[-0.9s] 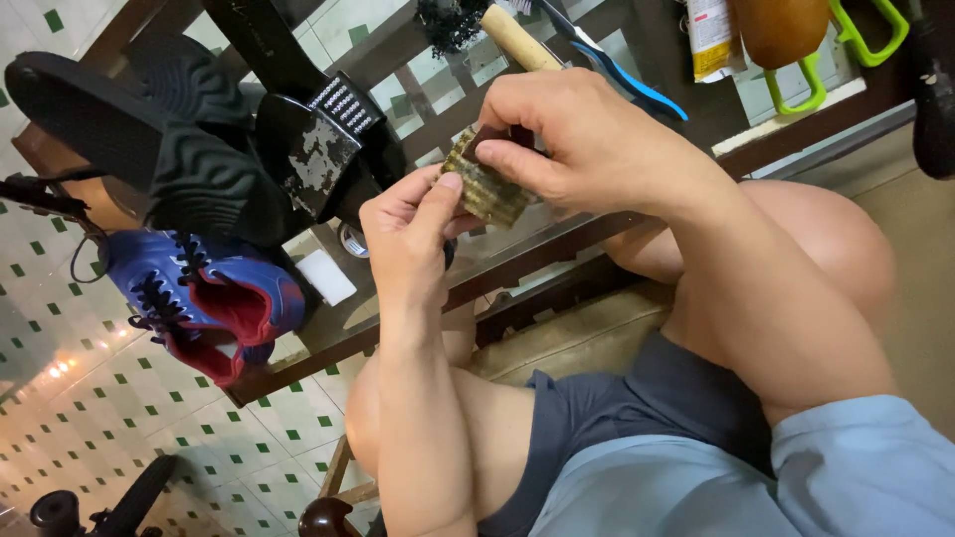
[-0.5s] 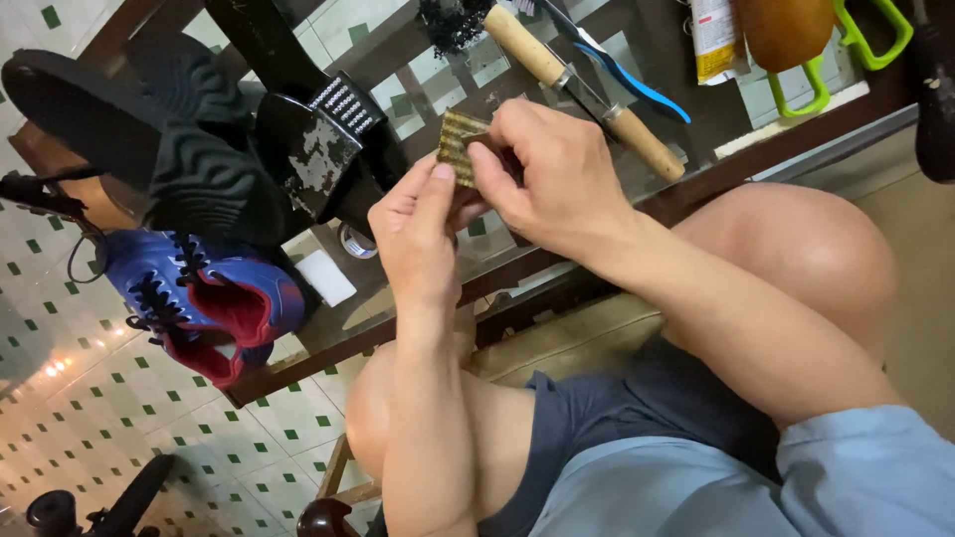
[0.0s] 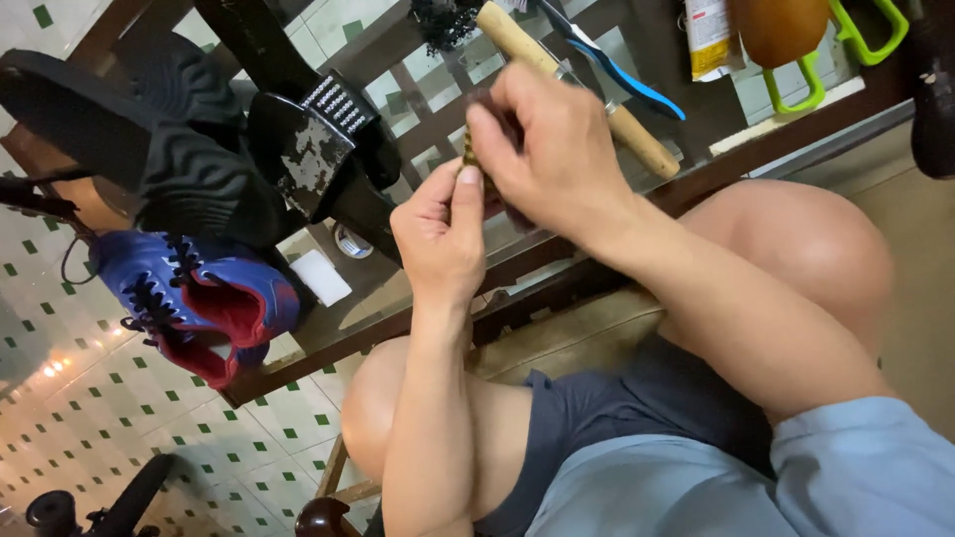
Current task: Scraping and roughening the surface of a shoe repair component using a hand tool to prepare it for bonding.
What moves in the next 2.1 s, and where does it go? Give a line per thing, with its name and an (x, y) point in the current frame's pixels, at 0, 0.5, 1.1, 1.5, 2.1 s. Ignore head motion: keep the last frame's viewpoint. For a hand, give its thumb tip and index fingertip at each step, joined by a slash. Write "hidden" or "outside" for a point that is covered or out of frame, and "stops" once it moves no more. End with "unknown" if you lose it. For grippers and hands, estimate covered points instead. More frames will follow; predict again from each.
ridged olive-brown rubber sole piece: (470, 151) (469, 148) (458, 126) (456, 121) (480, 139)
left hand: (467, 175)/(482, 159) (458, 174)/(473, 149) (455, 169)/(459, 141) (459, 165)/(468, 146) (476, 170)/(484, 146)
right hand: (479, 120)/(501, 127) (481, 96)/(496, 105) (475, 139)/(497, 144) (477, 127)/(497, 137) (491, 92)/(509, 103)

